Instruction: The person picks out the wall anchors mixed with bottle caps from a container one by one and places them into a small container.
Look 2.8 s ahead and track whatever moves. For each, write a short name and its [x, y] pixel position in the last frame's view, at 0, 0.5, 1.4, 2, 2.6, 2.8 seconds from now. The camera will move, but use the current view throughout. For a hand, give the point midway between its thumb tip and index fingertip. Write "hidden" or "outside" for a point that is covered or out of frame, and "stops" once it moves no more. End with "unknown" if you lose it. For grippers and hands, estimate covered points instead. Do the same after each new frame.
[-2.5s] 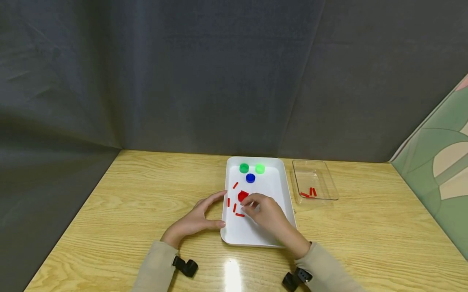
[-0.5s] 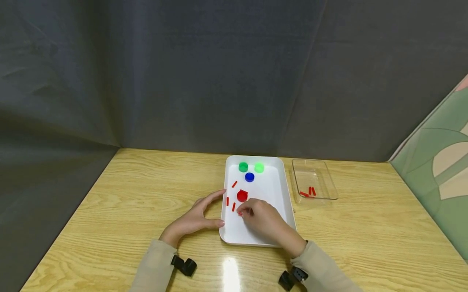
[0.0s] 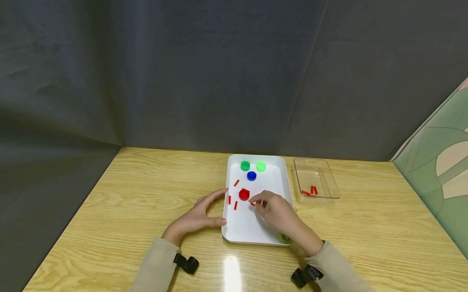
red wall anchor: [253, 204] [267, 198] [294, 184] [305, 179] stops
right hand: [258, 206] [272, 199] [299, 184] [309, 179] stops

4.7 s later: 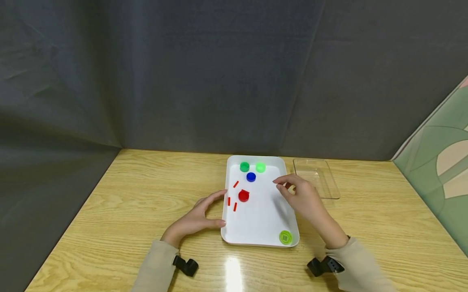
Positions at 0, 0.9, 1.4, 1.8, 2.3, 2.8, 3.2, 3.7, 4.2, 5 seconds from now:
red wall anchor: [235, 207] [235, 207] [235, 207] [235, 207] [234, 208] [234, 209] [234, 209] [234, 210] [239, 209] [259, 203]
right hand: [282, 185] [253, 198] [243, 203] [240, 207] [238, 211] [237, 213] [236, 213] [236, 214] [240, 212] [260, 205]

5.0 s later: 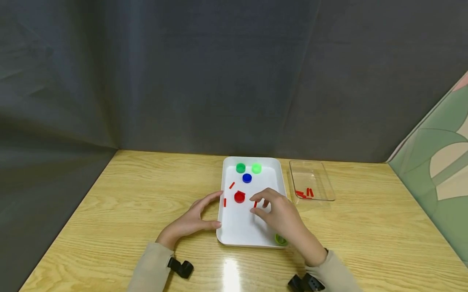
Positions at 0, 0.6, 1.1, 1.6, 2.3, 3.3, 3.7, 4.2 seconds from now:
red wall anchor: [255, 204] [274, 191] [290, 183] [301, 181] hidden hidden hidden hidden
right hand: [256, 207] [276, 193] [292, 184] [303, 182] [308, 181] [283, 189] [276, 186] [263, 181]

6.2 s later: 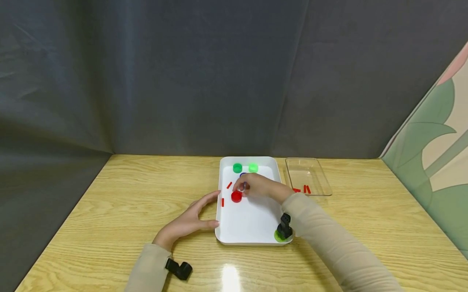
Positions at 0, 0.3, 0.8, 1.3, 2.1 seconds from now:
red wall anchor: [238, 191] [238, 191] [239, 189] [239, 188] [247, 186]

